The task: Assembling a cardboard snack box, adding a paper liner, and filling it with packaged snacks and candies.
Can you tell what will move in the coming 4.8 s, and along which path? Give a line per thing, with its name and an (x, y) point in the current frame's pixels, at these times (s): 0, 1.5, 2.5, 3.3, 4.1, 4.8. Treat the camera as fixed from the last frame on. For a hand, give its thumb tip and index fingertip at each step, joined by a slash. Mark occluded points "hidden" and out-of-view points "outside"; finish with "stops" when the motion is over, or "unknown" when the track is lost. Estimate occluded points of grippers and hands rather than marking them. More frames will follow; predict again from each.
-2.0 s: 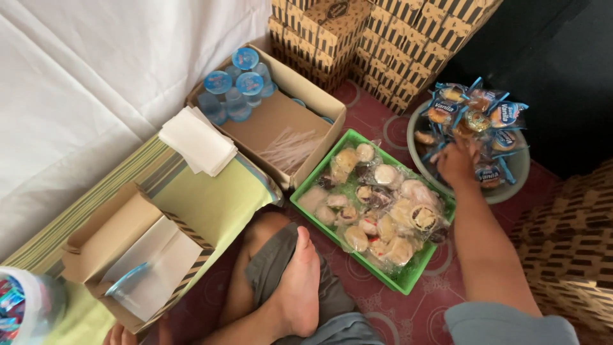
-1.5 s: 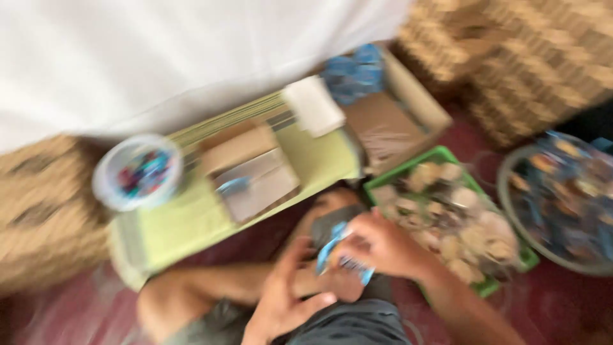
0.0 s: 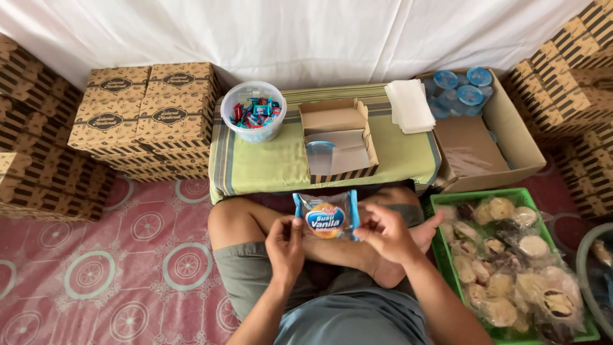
blue Susu Vanila bun packet: (326, 218) (336, 230) (336, 210) (345, 150) (340, 156) (335, 160)
left hand: (298, 218)/(302, 220) (304, 220)/(308, 222) (306, 194)/(310, 199) (325, 142)/(321, 145) (321, 148)/(323, 144) (308, 150)/(311, 144)
right hand: (352, 233)/(354, 205) (363, 207)/(359, 217) (360, 189)/(360, 196) (354, 132)/(369, 134) (342, 158)/(341, 149) (345, 169)/(338, 159)

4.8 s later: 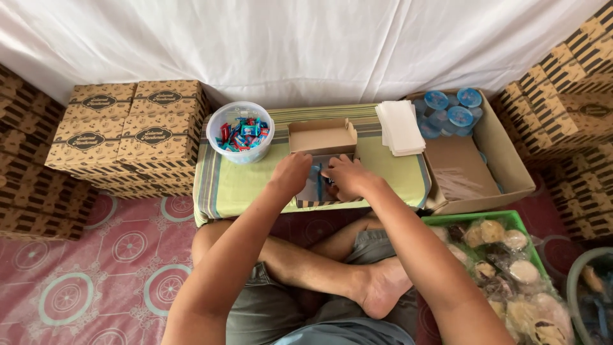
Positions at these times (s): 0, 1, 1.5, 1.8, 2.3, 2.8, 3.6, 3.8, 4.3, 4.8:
blue Susu Vanila bun packet: (328, 184) (337, 182) (338, 182) (346, 184) stops
round chocolate-topped pastry in clear wrapper: (549, 333) (549, 333) (549, 333) (549, 333) (549, 333) (549, 333) (404, 269) (361, 271) (346, 271) (351, 270)
left hand: (300, 172)/(303, 167) (323, 193)/(318, 178) (327, 195)/(319, 174) (320, 182)/(310, 161) (280, 243)/(270, 234) (281, 241)/(273, 237) (346, 269)/(349, 251) (340, 264)/(344, 256) (328, 266)/(329, 261) (321, 261)/(327, 254)
right hand: (337, 193)/(330, 182) (362, 190)/(352, 174) (359, 190)/(348, 170) (379, 185)/(377, 172) (538, 275)/(552, 269) (581, 318)/(601, 328) (409, 288)/(421, 260) (370, 288)/(377, 261) (365, 271)/(365, 258) (375, 258)/(370, 254)

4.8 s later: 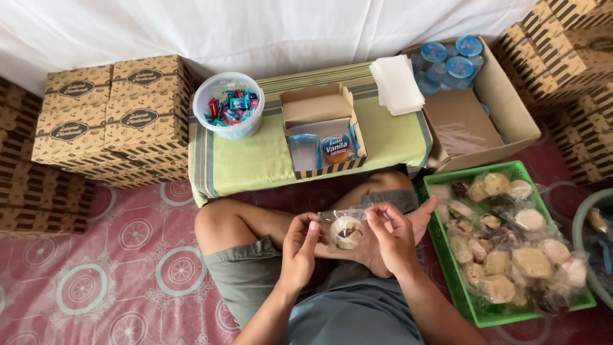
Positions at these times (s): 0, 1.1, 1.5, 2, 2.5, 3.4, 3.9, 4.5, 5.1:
round chocolate-topped pastry in clear wrapper: (346, 231) (323, 216) (304, 216) (310, 224) (307, 220) (309, 235) (320, 225) stops
left hand: (315, 225)/(321, 218) (286, 217)/(291, 216) (301, 223)/(279, 216) (316, 236)/(285, 212) (289, 222)/(293, 212) (291, 221)/(292, 220) (290, 220)/(294, 220) (305, 225)/(303, 224) (302, 217)/(303, 215)
right hand: (370, 217)/(365, 214) (347, 218)/(346, 213) (365, 209)/(384, 197) (339, 215)/(338, 214) (325, 235)/(326, 226) (337, 235)/(331, 216) (338, 211)/(336, 214) (343, 202)/(340, 205) (342, 201)/(340, 206)

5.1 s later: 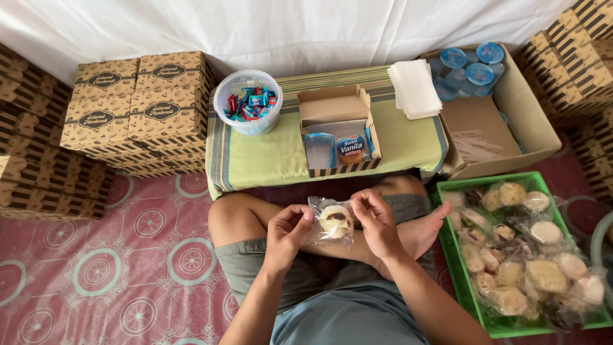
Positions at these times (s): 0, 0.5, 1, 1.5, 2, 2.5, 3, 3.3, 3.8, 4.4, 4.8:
round chocolate-topped pastry in clear wrapper: (334, 221) (331, 219) (316, 204) (319, 199) (328, 204) (326, 206) (317, 216) (314, 216) (316, 221) (319, 225) (321, 226)
left hand: (313, 215)/(314, 214) (307, 209)/(309, 210) (289, 200)/(292, 201) (286, 204)/(290, 197) (321, 237)/(305, 219) (325, 252)/(316, 228) (330, 235)/(316, 203) (332, 226)/(316, 216) (338, 237)/(321, 220) (337, 244)/(320, 222) (338, 244)/(322, 226)
right hand: (354, 201)/(351, 206) (352, 201)/(347, 206) (343, 221)/(342, 220) (348, 209)/(349, 207) (359, 210)/(361, 210) (359, 211)/(360, 211) (348, 219)/(338, 221) (346, 225)/(351, 202) (343, 218)/(344, 218) (335, 223)/(334, 222) (338, 220)/(340, 222)

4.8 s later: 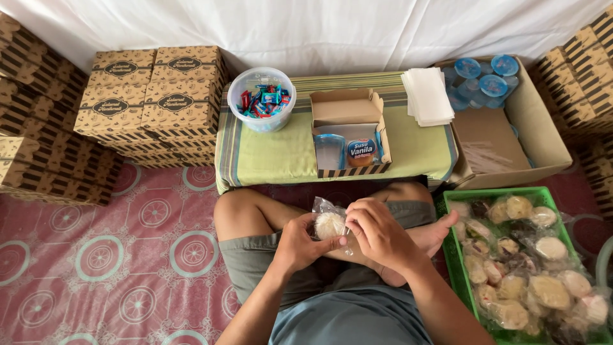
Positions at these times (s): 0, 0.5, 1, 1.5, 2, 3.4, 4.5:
round chocolate-topped pastry in clear wrapper: (329, 226) (331, 228) (327, 228) (328, 229) (335, 220) (331, 231) (323, 212)
left hand: (346, 245)/(330, 226) (349, 252)/(332, 228) (346, 245)/(328, 223) (345, 244)/(328, 222) (329, 232)/(323, 225) (327, 223)/(326, 214) (299, 204)/(306, 204)
right hand: (348, 221)/(350, 223) (342, 226)/(346, 226) (333, 226)/(334, 226) (338, 222)/(340, 224) (340, 224)/(345, 220) (336, 216)/(334, 211) (352, 207)/(349, 205)

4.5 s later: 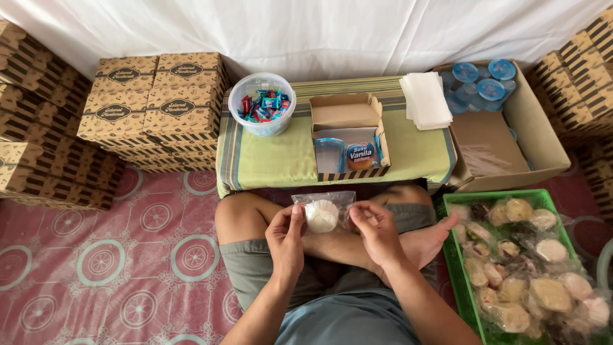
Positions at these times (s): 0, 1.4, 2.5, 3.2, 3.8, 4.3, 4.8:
round chocolate-topped pastry in clear wrapper: (322, 215) (345, 202) (356, 132) stops
left hand: (298, 207)/(305, 207) (343, 204)/(337, 192) (337, 132)/(333, 115) (352, 157)/(350, 127) (346, 150)/(349, 134) (348, 151)/(351, 129) (350, 154)/(348, 131)
right hand: (350, 210)/(348, 208) (353, 205)/(362, 184) (365, 134)/(368, 115) (366, 150)/(368, 123) stops

